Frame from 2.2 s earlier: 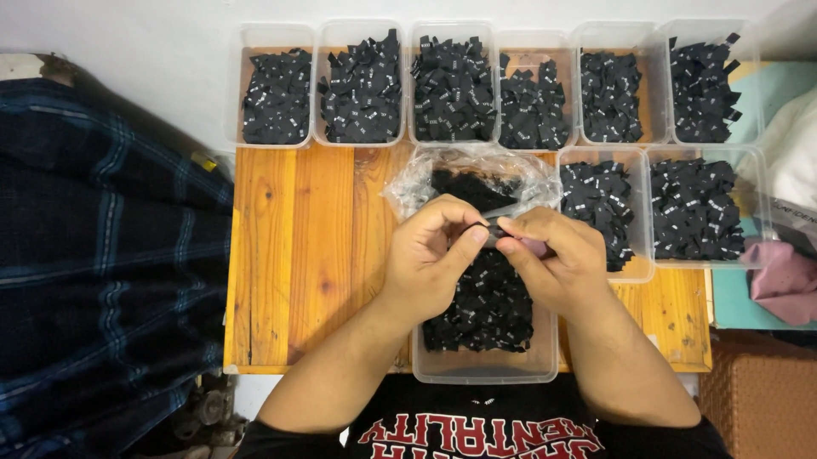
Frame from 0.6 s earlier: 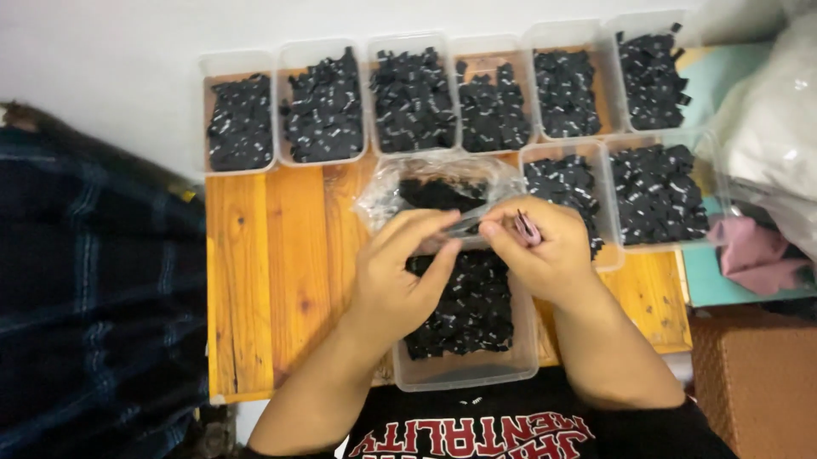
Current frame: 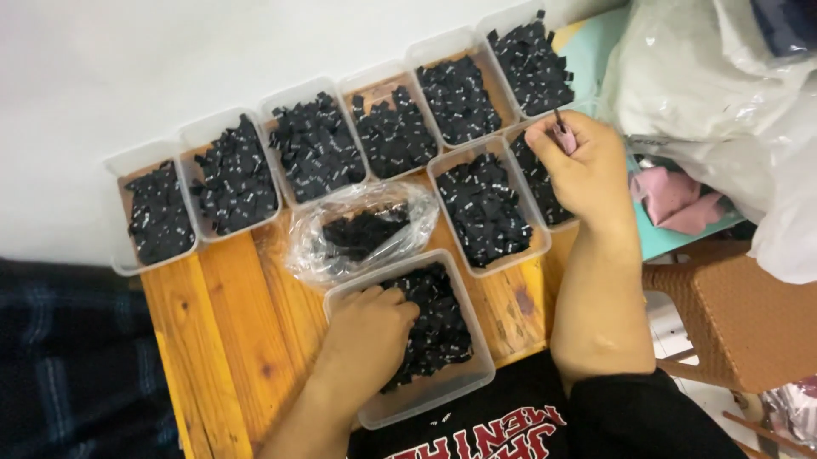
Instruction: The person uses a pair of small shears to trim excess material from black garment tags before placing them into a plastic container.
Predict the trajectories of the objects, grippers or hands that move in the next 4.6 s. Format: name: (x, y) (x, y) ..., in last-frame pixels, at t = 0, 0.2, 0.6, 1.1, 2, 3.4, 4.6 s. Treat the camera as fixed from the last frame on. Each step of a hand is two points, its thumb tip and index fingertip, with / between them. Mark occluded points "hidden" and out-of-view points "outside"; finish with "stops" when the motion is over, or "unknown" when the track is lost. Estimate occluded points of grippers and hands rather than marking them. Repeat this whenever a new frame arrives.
small pink thread shears: (564, 138) (592, 129) (613, 127) (587, 140) (428, 253) stops
left hand: (396, 321)/(403, 334) (403, 320)/(404, 333) (413, 308)/(423, 288) (415, 313)/(424, 293) (375, 275)/(353, 238) (381, 280)/(376, 271) (378, 280)/(371, 265)
right hand: (531, 132)/(539, 146) (562, 120)/(560, 126) (583, 115)/(584, 126) (558, 132)/(555, 143) (397, 264)/(385, 250) (394, 267)/(394, 263) (392, 264)/(390, 255)

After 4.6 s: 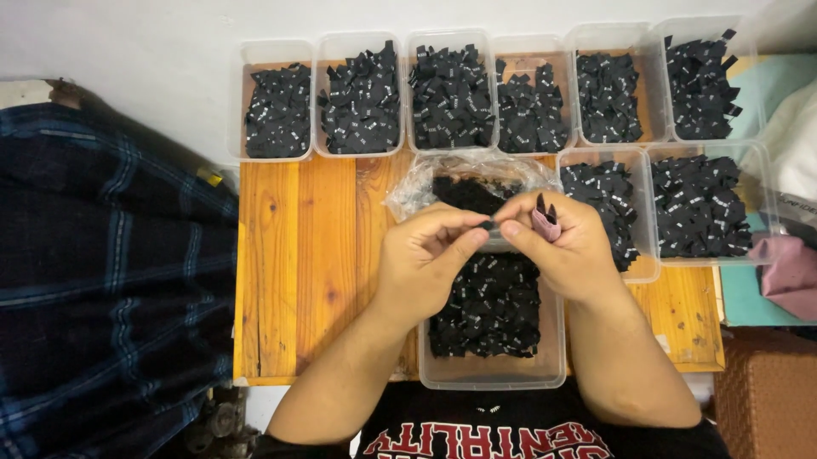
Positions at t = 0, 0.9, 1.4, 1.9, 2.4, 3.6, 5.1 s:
small pink thread shears: (546, 223) (524, 238) (525, 238) stops
right hand: (499, 221)/(499, 212) (489, 236)/(490, 216) (491, 235)/(490, 218) (493, 235)/(492, 220) (492, 236)/(490, 222) stops

